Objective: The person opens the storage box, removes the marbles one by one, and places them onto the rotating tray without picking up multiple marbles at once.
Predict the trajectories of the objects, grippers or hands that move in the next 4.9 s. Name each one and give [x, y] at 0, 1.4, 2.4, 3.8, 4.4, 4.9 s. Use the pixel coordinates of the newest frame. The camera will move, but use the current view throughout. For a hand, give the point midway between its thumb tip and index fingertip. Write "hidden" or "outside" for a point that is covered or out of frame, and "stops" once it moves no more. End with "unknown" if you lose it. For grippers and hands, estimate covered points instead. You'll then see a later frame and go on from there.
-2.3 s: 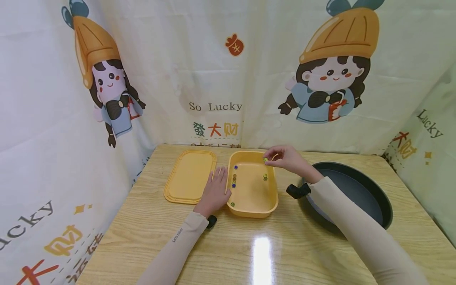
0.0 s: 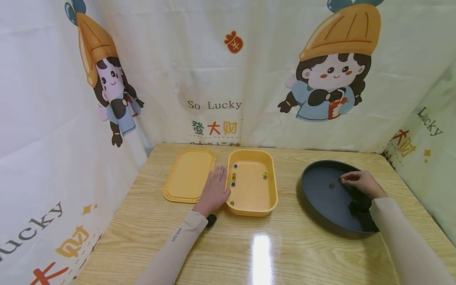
right hand: [344, 182] [345, 166] [273, 154] [236, 164] [234, 168] [234, 169]

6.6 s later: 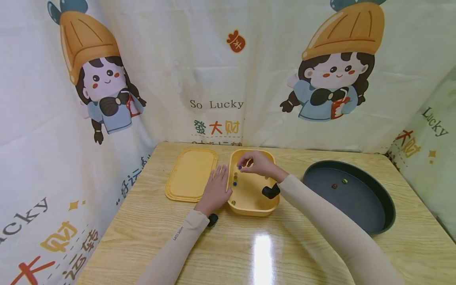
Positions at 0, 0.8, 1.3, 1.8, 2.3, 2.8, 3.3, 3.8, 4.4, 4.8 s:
blue glass marble: [240, 167] [286, 170] [330, 171] [350, 179] [353, 188] stops
right hand: [239, 170] [286, 174] [329, 175] [352, 181] [356, 191] [356, 193] [360, 188] [349, 173] [293, 155] [256, 158]

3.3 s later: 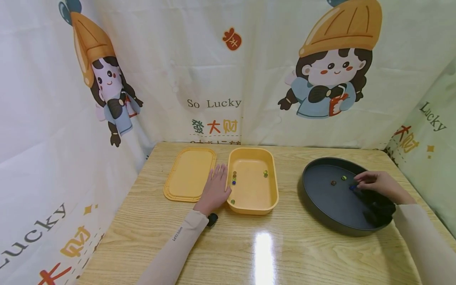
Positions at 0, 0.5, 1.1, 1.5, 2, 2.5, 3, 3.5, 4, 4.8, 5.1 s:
clear glass marble: [234, 173] [234, 173] [234, 173] [234, 173] [234, 173] [234, 173] [234, 173] [234, 172] [235, 168] [248, 159] [257, 160]
right hand: [359, 185] [348, 170] [291, 153] [254, 157] [238, 164] [234, 173] [234, 175] [234, 175] [235, 170] [247, 162] [256, 163]

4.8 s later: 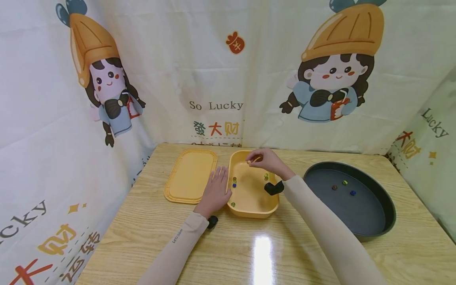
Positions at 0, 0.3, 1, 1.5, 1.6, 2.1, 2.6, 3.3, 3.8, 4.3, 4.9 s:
clear glass marble: [249, 162] [258, 162] [299, 169] [330, 175] [333, 178] [332, 191] [327, 200] stops
right hand: [248, 164] [257, 165] [299, 172] [331, 178] [334, 181] [336, 194] [330, 203] [334, 199] [327, 180] [293, 165] [249, 165]

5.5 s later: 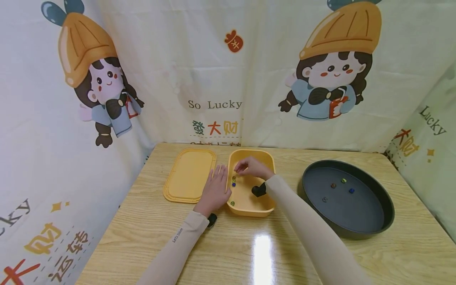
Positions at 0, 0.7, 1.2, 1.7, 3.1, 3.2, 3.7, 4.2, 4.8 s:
amber glass marble: [234, 178] [233, 177] [234, 177] [235, 173] [265, 170] [270, 170] [304, 170] [335, 179] [341, 193]
right hand: [237, 175] [234, 179] [234, 179] [234, 175] [264, 173] [271, 173] [305, 173] [337, 182] [345, 197]

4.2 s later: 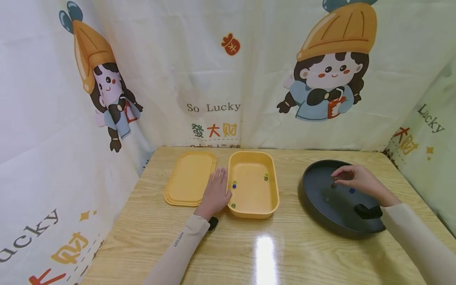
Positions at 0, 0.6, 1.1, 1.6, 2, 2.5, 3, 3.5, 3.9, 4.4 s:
amber glass marble: [334, 180] [341, 193] [343, 197] stops
right hand: [337, 182] [345, 197] [347, 202] [349, 199] [350, 185] [318, 167] [263, 163] [238, 174] [234, 181] [234, 185]

